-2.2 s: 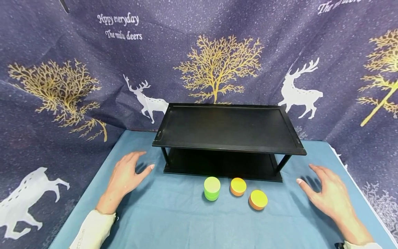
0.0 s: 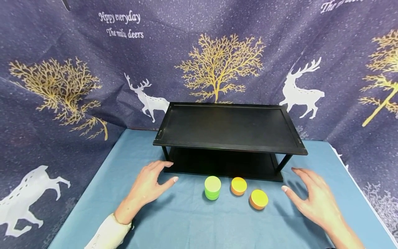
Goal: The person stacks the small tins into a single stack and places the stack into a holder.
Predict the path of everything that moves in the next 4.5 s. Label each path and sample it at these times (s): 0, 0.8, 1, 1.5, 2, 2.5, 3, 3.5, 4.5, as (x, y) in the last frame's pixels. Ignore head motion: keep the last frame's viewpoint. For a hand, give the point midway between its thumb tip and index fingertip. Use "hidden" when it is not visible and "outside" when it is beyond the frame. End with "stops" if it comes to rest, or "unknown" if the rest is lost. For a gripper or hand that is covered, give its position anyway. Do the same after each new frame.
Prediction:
left hand: (173, 172) (187, 179) (190, 181) (196, 183) (201, 185) (206, 186) (211, 187) (213, 189) (211, 192)
right hand: (288, 180) (280, 184) (278, 185) (271, 186) (265, 190) (259, 193) (254, 196) (252, 198) (255, 203)

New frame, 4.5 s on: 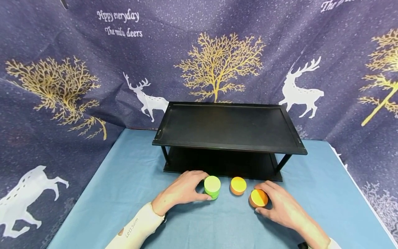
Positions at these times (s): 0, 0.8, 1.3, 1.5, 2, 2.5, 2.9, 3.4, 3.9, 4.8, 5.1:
small orange tin with yellow lid: (258, 199) (260, 196) (259, 195) (258, 194) (257, 193) (254, 190) (252, 189) (249, 188) (247, 186) (241, 184) (240, 183)
right hand: (254, 203) (255, 199) (254, 198) (255, 197) (253, 196) (250, 193) (248, 191) (246, 189) (243, 188) (237, 186) (236, 185)

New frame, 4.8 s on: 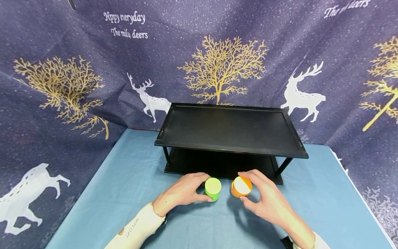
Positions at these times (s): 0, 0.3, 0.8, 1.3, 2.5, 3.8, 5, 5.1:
small orange tin with yellow lid: (242, 186) (241, 185) (238, 184) (235, 183) (229, 182) (224, 180) (218, 180) (218, 180)
right hand: (238, 188) (237, 187) (235, 185) (231, 185) (226, 183) (220, 182) (214, 183) (214, 183)

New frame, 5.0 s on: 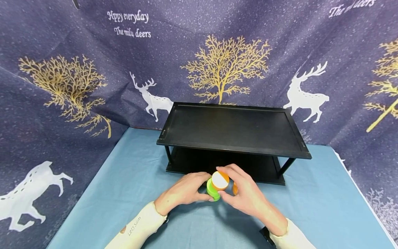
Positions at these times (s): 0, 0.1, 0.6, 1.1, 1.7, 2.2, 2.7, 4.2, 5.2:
right hand: (216, 183) (216, 183) (214, 182) (213, 182) (212, 182) (212, 182) (212, 183) (219, 184) (229, 185)

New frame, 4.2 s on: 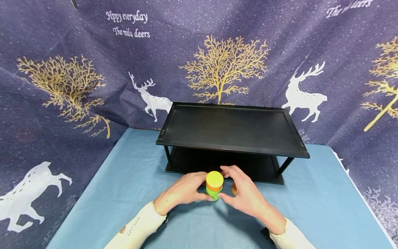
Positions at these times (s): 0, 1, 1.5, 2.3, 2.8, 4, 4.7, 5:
right hand: (218, 183) (228, 185) (233, 184) (235, 186) (236, 188) (237, 190) (237, 186) (236, 185)

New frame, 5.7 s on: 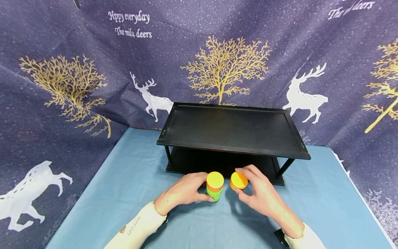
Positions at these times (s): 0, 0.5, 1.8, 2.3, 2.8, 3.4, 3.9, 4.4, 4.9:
small orange tin with yellow lid: (239, 181) (239, 178) (235, 174) (232, 173) (230, 173) (226, 173) (223, 172) (220, 173) (218, 174)
right hand: (235, 182) (236, 180) (232, 175) (229, 174) (226, 173) (223, 173) (220, 173) (217, 174) (215, 175)

